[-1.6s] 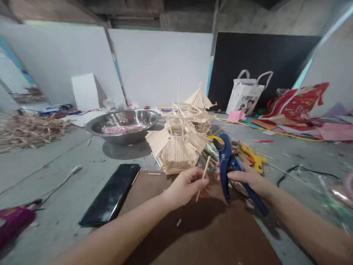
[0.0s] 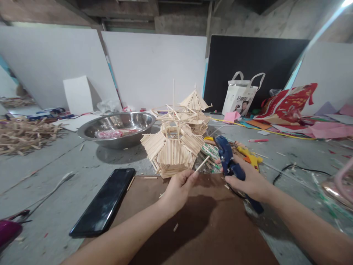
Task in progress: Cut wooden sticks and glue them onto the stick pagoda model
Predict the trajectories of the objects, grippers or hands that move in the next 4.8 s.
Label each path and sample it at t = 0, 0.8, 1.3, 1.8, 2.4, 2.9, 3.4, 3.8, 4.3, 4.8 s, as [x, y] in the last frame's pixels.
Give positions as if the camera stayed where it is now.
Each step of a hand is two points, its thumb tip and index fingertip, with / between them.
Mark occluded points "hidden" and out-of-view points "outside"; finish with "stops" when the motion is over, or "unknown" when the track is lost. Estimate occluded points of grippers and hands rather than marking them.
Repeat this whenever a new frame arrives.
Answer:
blue pipe cutter: [232, 166] [221, 172] [238, 160] [227, 159] [228, 168] [224, 175] [223, 176] [222, 176] [222, 177] [220, 179]
thin wooden stick: [197, 170] [194, 178] [205, 181] [208, 189] [204, 174] [206, 178] [204, 179] [204, 179] [204, 180] [204, 183]
left hand: [198, 175]/[199, 185] [197, 178]/[192, 190] [207, 190]/[206, 190] [214, 199]/[201, 202] [198, 179]/[195, 192] [200, 182]/[192, 195] [200, 182]/[192, 195] [200, 182]/[192, 195] [201, 182]/[192, 196] [203, 185]/[205, 187]
right hand: [226, 176]/[220, 163] [224, 183]/[214, 165] [237, 173]/[220, 161] [227, 163]/[218, 158] [226, 179]/[218, 163] [222, 183]/[214, 167] [222, 183]/[215, 170] [221, 184]/[214, 169] [221, 185]/[214, 172] [220, 187]/[214, 179]

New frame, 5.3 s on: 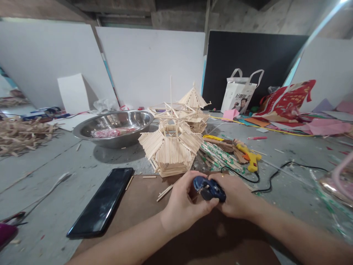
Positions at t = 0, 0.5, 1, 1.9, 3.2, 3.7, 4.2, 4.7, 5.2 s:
blue pipe cutter: [211, 190] [209, 180] [212, 175] [211, 174] [214, 176] [215, 180] [215, 178] stops
thin wooden stick: [199, 191] [193, 182] [193, 175] [191, 173] [200, 176] [201, 183] [197, 180] [194, 175] [200, 177]
left hand: [214, 201]/[207, 181] [209, 187]/[200, 167] [200, 179]/[204, 182] [199, 178]/[205, 180] [201, 179]/[203, 190] [200, 186]/[201, 200] [201, 181]/[201, 196] [201, 178]/[207, 182] [202, 179]/[203, 189]
right hand: [213, 198]/[208, 186] [215, 193]/[208, 175] [220, 188]/[211, 173] [219, 188]/[210, 172] [222, 187]/[211, 168] [223, 190]/[210, 175] [225, 190]/[213, 178] [224, 188]/[209, 171] [224, 188]/[210, 170]

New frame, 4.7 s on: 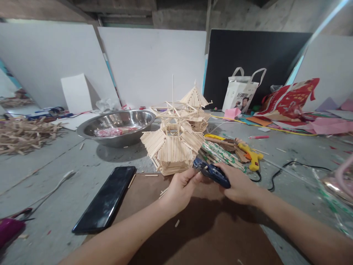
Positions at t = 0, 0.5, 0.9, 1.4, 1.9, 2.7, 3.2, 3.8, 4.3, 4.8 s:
left hand: [202, 177]/[209, 180] [203, 177]/[205, 188] [203, 177]/[204, 188] [204, 178]/[205, 187] [204, 179]/[204, 189] [204, 178]/[210, 181] [206, 179]/[209, 185] [204, 178]/[207, 184] [204, 177]/[208, 182] [203, 180]/[204, 192]

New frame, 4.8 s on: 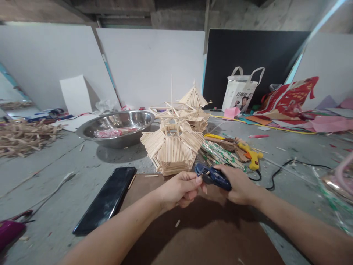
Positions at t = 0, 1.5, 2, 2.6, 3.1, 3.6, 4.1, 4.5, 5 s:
thin wooden stick: [201, 177] [202, 180] [194, 173] [198, 177] [192, 171] [201, 177] [193, 171] [200, 176] [197, 175]
left hand: [203, 180]/[204, 192] [202, 184]/[205, 195] [203, 177]/[209, 177] [205, 180]/[208, 189] [201, 177]/[207, 177] [204, 180]/[198, 192] [202, 177]/[207, 177] [204, 180]/[201, 191] [205, 178]/[208, 184]
right hand: [224, 189]/[211, 172] [221, 191]/[211, 175] [221, 188]/[211, 173] [222, 190]/[211, 174] [221, 188]/[208, 173] [222, 191]/[210, 173] [220, 187]/[210, 173] [222, 189]/[210, 172] [220, 185]/[216, 179]

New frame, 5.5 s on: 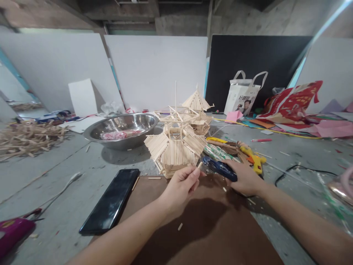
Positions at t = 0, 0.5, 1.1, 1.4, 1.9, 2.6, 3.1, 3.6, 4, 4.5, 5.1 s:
blue pipe cutter: [221, 169] [212, 189] [218, 191] stops
thin wooden stick: [197, 170] [178, 146] [172, 117] [165, 112] [160, 104] [166, 108] stops
left hand: [200, 170]/[204, 179] [180, 149]/[186, 150] [175, 127]/[174, 141] [163, 122]/[164, 135] [154, 117]/[156, 125] [158, 119]/[160, 126] [160, 117]/[163, 122] [162, 117]/[162, 125] [163, 117]/[162, 126] [164, 116]/[165, 125] [164, 117]/[166, 124]
right hand: [229, 179]/[219, 166] [221, 204]/[212, 178] [177, 107]/[179, 112] [171, 97]/[174, 102] [182, 94]/[184, 98] [177, 103]/[174, 102] [174, 98]/[172, 97] stops

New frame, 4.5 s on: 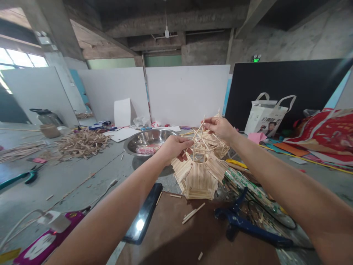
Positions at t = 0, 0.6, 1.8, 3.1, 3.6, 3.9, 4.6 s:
thin wooden stick: [197, 132] [198, 132] [196, 132] [196, 132] [197, 132] [197, 133] [189, 145]
left hand: [196, 142]/[195, 148] [196, 143]/[195, 147] [196, 142]/[195, 145] [194, 142]/[194, 145] [196, 142]/[195, 145] [195, 142]/[195, 145] [190, 155]/[192, 155]
right hand: [202, 125]/[200, 124] [203, 125]/[201, 124] [246, 141]/[242, 141] [250, 161]/[244, 161] [248, 170]/[242, 170] [247, 170]/[241, 171] [240, 175]/[235, 174]

